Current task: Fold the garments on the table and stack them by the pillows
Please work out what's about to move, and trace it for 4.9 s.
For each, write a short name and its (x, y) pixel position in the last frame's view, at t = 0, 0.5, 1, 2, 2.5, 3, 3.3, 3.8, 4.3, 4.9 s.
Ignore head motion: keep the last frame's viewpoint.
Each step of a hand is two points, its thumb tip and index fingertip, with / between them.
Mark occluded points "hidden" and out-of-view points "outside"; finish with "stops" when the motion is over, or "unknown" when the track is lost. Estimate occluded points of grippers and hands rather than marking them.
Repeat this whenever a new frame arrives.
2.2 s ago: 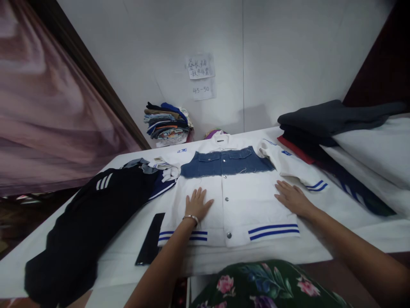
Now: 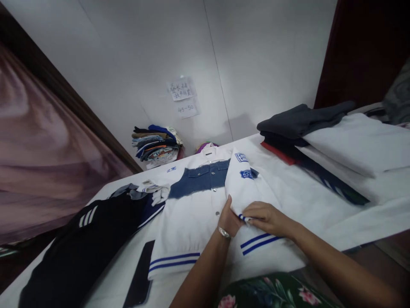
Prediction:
left hand: (234, 196)/(246, 198) (244, 203)/(252, 208) (244, 206)/(248, 206) unknown
right hand: (251, 220)/(242, 215) (262, 199)/(256, 191) (249, 218)/(240, 205) (250, 217)/(239, 201) (220, 225)/(216, 218) (226, 229)/(222, 214) (226, 228)/(223, 214) (233, 202)/(229, 197) (242, 201)/(242, 187) (229, 220)/(228, 204)

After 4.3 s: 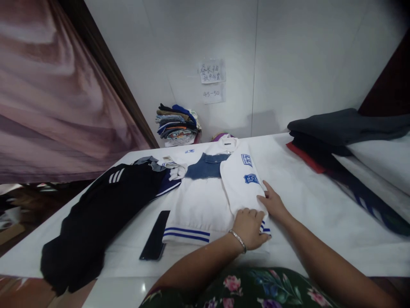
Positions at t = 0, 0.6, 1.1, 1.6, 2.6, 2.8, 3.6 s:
left hand: (273, 238)/(264, 215) (229, 182)/(230, 181) (221, 161)/(223, 160) (224, 162)/(221, 162) (277, 246)/(264, 227) (281, 254)/(266, 227) (273, 241)/(261, 223)
right hand: (258, 196)/(261, 182) (243, 211)/(243, 195) (242, 214)/(242, 200) unknown

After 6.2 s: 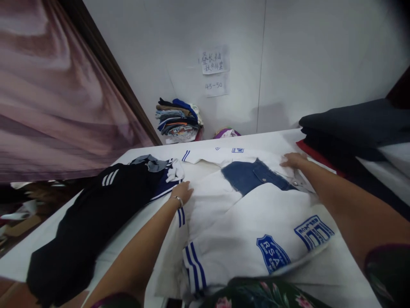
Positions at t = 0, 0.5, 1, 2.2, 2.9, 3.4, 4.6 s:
white varsity jacket with denim panel and blue stripes: (247, 205) (244, 187) (244, 187) (247, 206) (246, 202) stops
left hand: (191, 189)/(190, 185) (193, 162)/(192, 161) (197, 192)/(197, 186) (180, 250)/(198, 236) (207, 231)/(202, 213) (203, 226)/(198, 210) (179, 173)/(177, 171)
right hand: (279, 164)/(282, 159) (285, 157)/(291, 155) (325, 179)/(325, 173) (355, 229)/(356, 216) (279, 226)/(273, 207) (264, 233)/(255, 210) (264, 236)/(254, 215)

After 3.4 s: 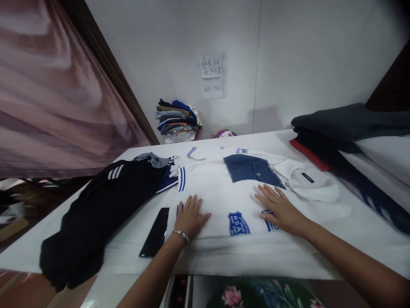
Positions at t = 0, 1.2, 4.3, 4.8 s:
white varsity jacket with denim panel and blue stripes: (242, 192) (243, 191) (250, 203) (248, 203)
left hand: (207, 214)/(201, 200) (182, 168)/(180, 167) (197, 194)/(194, 189) (212, 193)/(210, 184)

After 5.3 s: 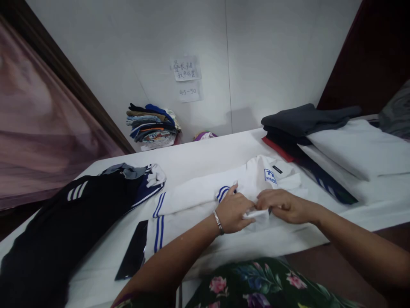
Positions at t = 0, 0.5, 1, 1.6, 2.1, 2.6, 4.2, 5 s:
white varsity jacket with denim panel and blue stripes: (225, 204) (228, 202) (235, 200) (233, 203) (230, 199) stops
left hand: (256, 224)/(255, 209) (257, 222)/(242, 227) (224, 223)/(224, 216) (171, 216)/(173, 213) (172, 190)/(169, 189) (168, 195)/(161, 190) (187, 197)/(181, 190) (189, 197)/(183, 190)
right hand: (272, 201)/(263, 207) (269, 167)/(256, 156) unknown

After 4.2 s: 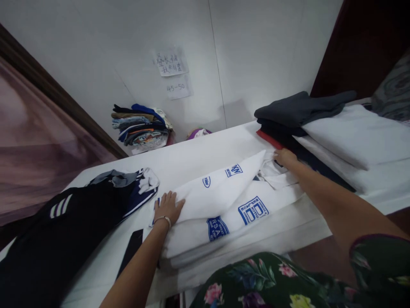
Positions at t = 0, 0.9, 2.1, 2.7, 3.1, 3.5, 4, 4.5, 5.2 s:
white varsity jacket with denim panel and blue stripes: (227, 202) (228, 200) (231, 197) (227, 199) (222, 196) (221, 201) (220, 197) stops
left hand: (182, 200)/(175, 193) (184, 200)/(177, 194) (166, 207)/(153, 207) (161, 198)/(150, 193) (158, 199)/(149, 197) (162, 244)/(162, 225) (149, 240)/(161, 228) (162, 225)/(170, 212) (175, 210)/(181, 207)

